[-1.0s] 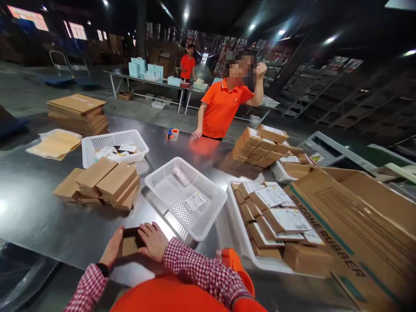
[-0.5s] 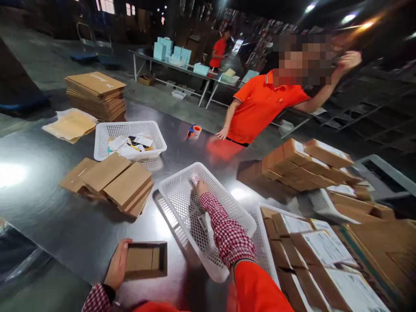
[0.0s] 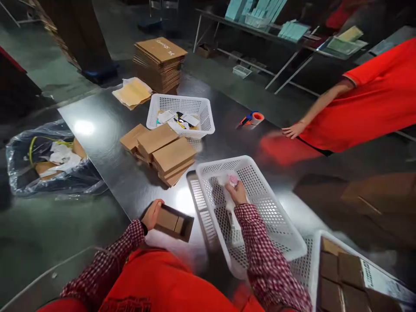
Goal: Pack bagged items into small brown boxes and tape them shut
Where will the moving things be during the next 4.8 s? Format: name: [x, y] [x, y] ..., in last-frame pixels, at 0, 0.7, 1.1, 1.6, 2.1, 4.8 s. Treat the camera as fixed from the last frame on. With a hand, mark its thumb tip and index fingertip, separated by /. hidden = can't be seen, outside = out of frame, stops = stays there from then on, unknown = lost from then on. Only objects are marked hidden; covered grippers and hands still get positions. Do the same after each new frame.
small brown cardboard box: [174, 223] [171, 234] [168, 258] [166, 254] [166, 256] [178, 237]
pink item in clear bag: [229, 180] [161, 231] [163, 263] [163, 263] [163, 263] hidden
orange tape dispenser: outside outside outside outside outside [180, 263]
left hand: [160, 202]/[164, 205] [160, 212]/[164, 217] [155, 231]/[160, 231] [158, 247]/[158, 245] [158, 252]/[159, 239] [186, 238]/[182, 241]
right hand: [225, 183]/[230, 183] [164, 234]/[161, 223] [187, 279]/[187, 244] [168, 263]/[179, 242] [179, 263]/[178, 245] [184, 264]/[189, 254]

